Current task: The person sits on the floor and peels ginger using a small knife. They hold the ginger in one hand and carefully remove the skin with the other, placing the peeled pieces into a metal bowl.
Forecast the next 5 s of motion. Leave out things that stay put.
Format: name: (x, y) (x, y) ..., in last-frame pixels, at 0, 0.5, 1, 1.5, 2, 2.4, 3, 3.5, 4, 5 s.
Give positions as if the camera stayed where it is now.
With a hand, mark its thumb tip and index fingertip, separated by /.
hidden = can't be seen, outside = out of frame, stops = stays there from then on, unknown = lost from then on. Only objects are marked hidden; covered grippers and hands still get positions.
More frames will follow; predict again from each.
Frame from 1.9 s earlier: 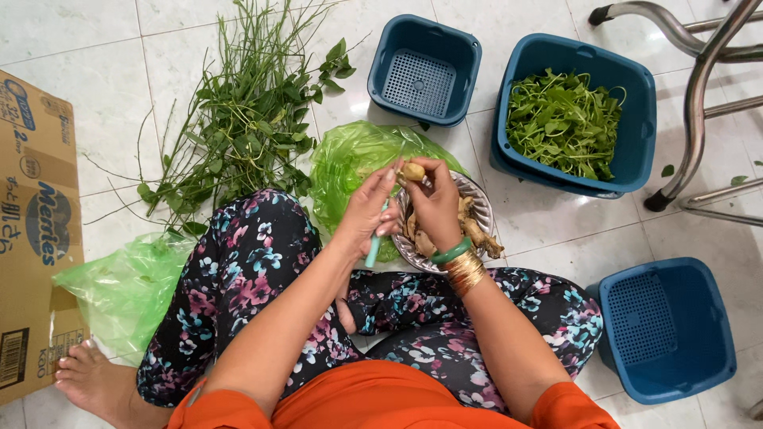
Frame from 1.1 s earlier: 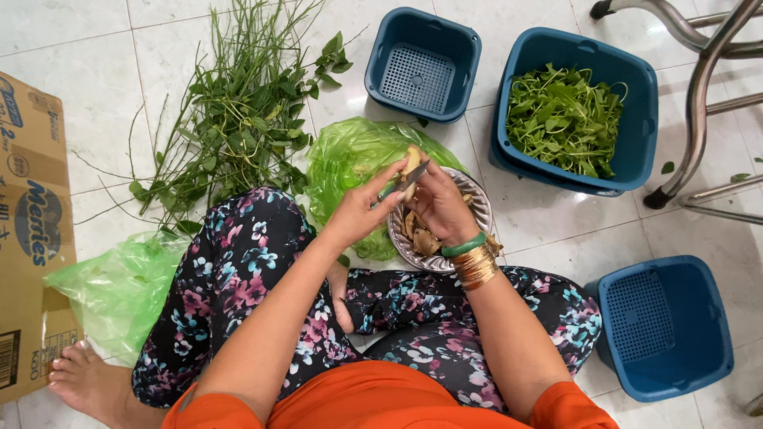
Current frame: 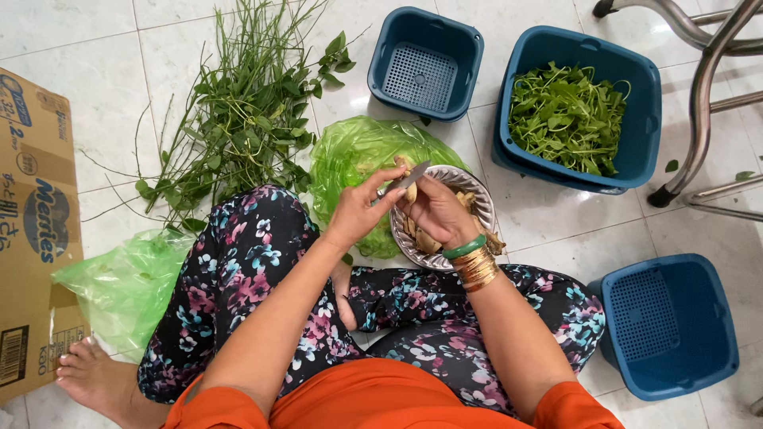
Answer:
small knife with teal handle: (392, 187) (371, 216) (368, 192) (388, 192) (367, 210) (385, 189) (365, 209) (386, 186) (383, 181) (355, 212)
left hand: (399, 196)/(402, 173) (393, 180)/(397, 170) (379, 179)/(381, 154) (399, 199)/(405, 172) (385, 179)/(395, 164) (393, 193)/(399, 163) (388, 183)/(391, 157) (398, 192)/(406, 161) (393, 187)/(396, 159) (363, 174)/(369, 188)
right hand: (411, 171)/(397, 165) (408, 187)/(395, 160) (405, 189)/(404, 156) (407, 191)/(405, 157) (405, 192)/(400, 159) (409, 189)/(404, 155) (406, 193)/(399, 161) (407, 190)/(406, 152) (405, 193)/(401, 156) (415, 180)/(403, 154)

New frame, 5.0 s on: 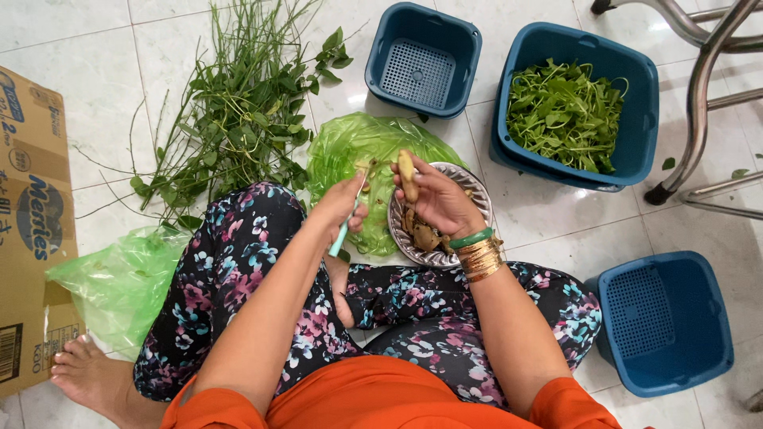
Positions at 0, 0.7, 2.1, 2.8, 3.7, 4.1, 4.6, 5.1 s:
small knife with teal handle: (353, 209) (351, 210) (391, 194) (387, 186) (383, 182) (382, 183) (356, 198) (384, 197)
piece of ginger: (408, 175) (408, 172) (410, 174) (409, 180) (403, 188) (402, 190) (397, 191) (397, 184)
left hand: (360, 171)/(366, 185) (364, 173)/(362, 169) (403, 198)/(411, 163) (400, 191)/(409, 163) (396, 191)/(402, 163) (395, 188)/(399, 155) (373, 173)/(373, 165) (397, 202)/(389, 158)
right hand: (413, 176)/(401, 151) (408, 179)/(413, 141) (409, 196)/(407, 151) (410, 194)/(406, 153) (403, 199)/(395, 156) (402, 200)/(394, 161) (400, 205)/(390, 169) (398, 202)/(395, 168)

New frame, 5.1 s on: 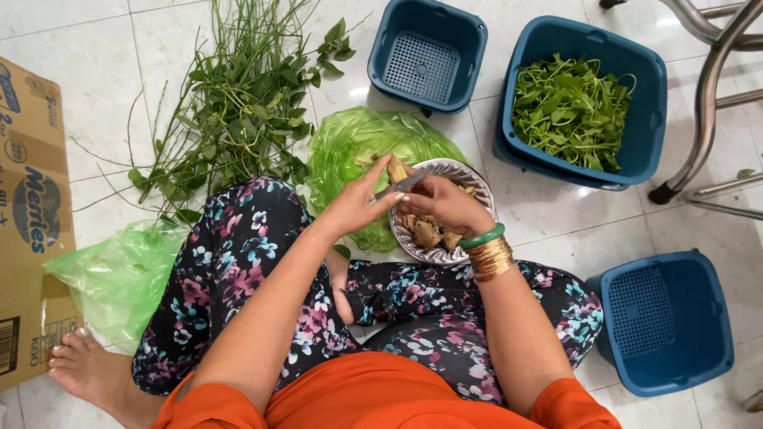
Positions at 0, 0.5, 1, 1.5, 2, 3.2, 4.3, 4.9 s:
small knife with teal handle: (386, 193) (389, 196) (378, 189) (371, 189) (366, 195) (390, 179) stops
piece of ginger: (399, 180) (402, 180) (404, 192) (403, 194) (399, 189) (409, 166) stops
left hand: (399, 198)/(392, 153) (401, 202)/(397, 151) (389, 196)/(395, 160) (388, 188)/(398, 160) (382, 180)/(383, 163) (401, 177)/(396, 151) stops
right hand: (401, 198)/(398, 163) (402, 203)/(398, 164) (402, 204)/(393, 182) (402, 205)/(392, 189) (401, 205)/(390, 171) (400, 178)/(401, 157) (399, 176)/(405, 154) (401, 175)/(410, 150)

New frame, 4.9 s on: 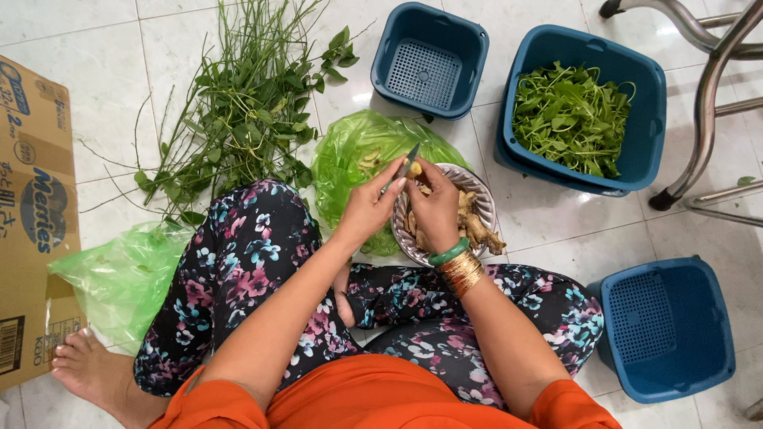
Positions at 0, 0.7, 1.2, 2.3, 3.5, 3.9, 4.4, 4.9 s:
small knife with teal handle: (395, 180) (395, 179) (360, 197) (425, 206) (396, 194) (373, 184) (368, 199) (385, 187)
piece of ginger: (414, 170) (413, 172) (402, 172) (435, 177) (408, 169) (392, 165) (390, 164) (399, 163)
left hand: (403, 184)/(404, 156) (401, 182)/(404, 156) (379, 163)/(376, 162) (434, 211)/(440, 181) (412, 194)/(413, 161) (390, 182)/(392, 155) (383, 176)/(384, 155) (396, 187)/(388, 147)
right hand: (403, 179)/(412, 156) (404, 180)/(413, 158) (399, 180)/(412, 166) (447, 161)/(426, 153) (417, 155)/(401, 153) (400, 151)/(384, 147) (405, 149)/(380, 144) (400, 149)/(388, 136)

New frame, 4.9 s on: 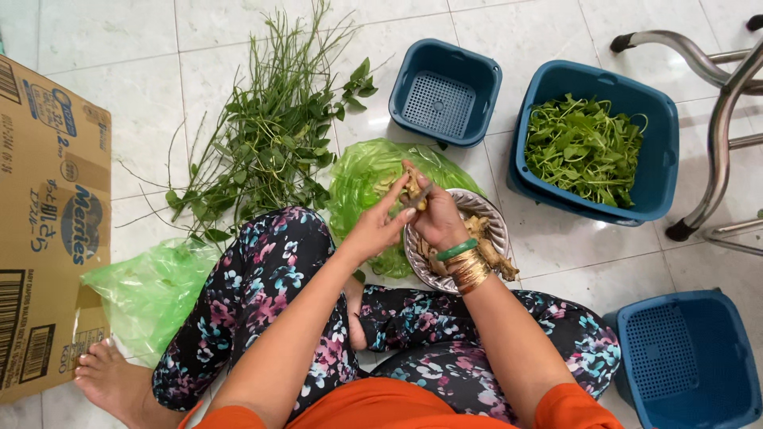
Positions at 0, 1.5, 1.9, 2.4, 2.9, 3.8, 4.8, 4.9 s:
small knife with teal handle: (401, 212) (390, 192) (396, 220) (390, 218) (388, 211) (392, 212) (386, 203) (386, 200)
left hand: (411, 212)/(404, 174) (392, 184)/(394, 168) (405, 226)/(415, 188) (404, 222)/(415, 195) (402, 215)/(409, 194) (404, 213)/(415, 175) (394, 212)/(399, 179) (393, 207)/(399, 179)
right hand: (415, 176)/(404, 163) (416, 190)/(423, 158) (417, 191)/(415, 154) (424, 194)/(418, 156) (420, 198)/(412, 165) (425, 193)/(410, 164) (415, 199)/(403, 182) (416, 200)/(405, 181)

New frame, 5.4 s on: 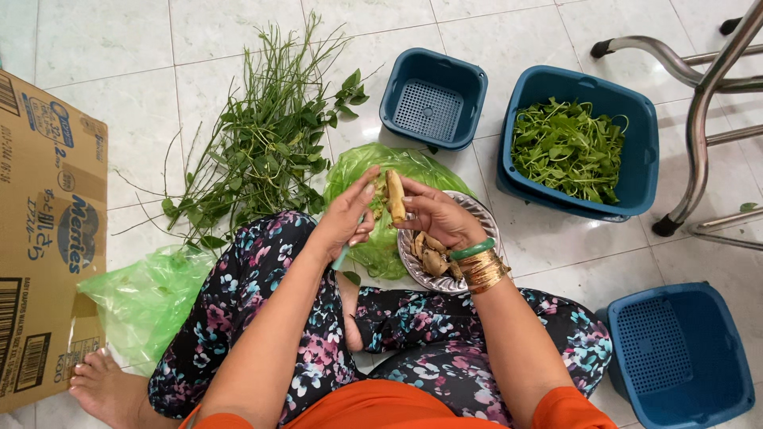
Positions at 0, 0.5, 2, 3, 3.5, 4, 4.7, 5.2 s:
small knife with teal handle: (360, 222) (370, 199) (363, 217) (395, 216) (387, 215) (387, 213) (387, 209) (381, 203)
piece of ginger: (396, 198) (392, 206) (392, 208) (414, 181) (412, 186) (412, 186) (406, 192) (404, 195)
left hand: (373, 188)/(377, 170) (383, 202)/(383, 179) (373, 191)/(382, 179) (403, 218)/(409, 186) (403, 213)/(412, 193) (401, 219)/(408, 187) (400, 214)/(406, 184) (394, 209)/(399, 181)
right hand: (402, 203)/(390, 178) (398, 209)/(384, 187) (400, 213)/(384, 188) (419, 188)/(416, 153) (417, 188)/(411, 156) (418, 188)/(414, 157) (414, 193)/(405, 164) (412, 196)/(400, 169)

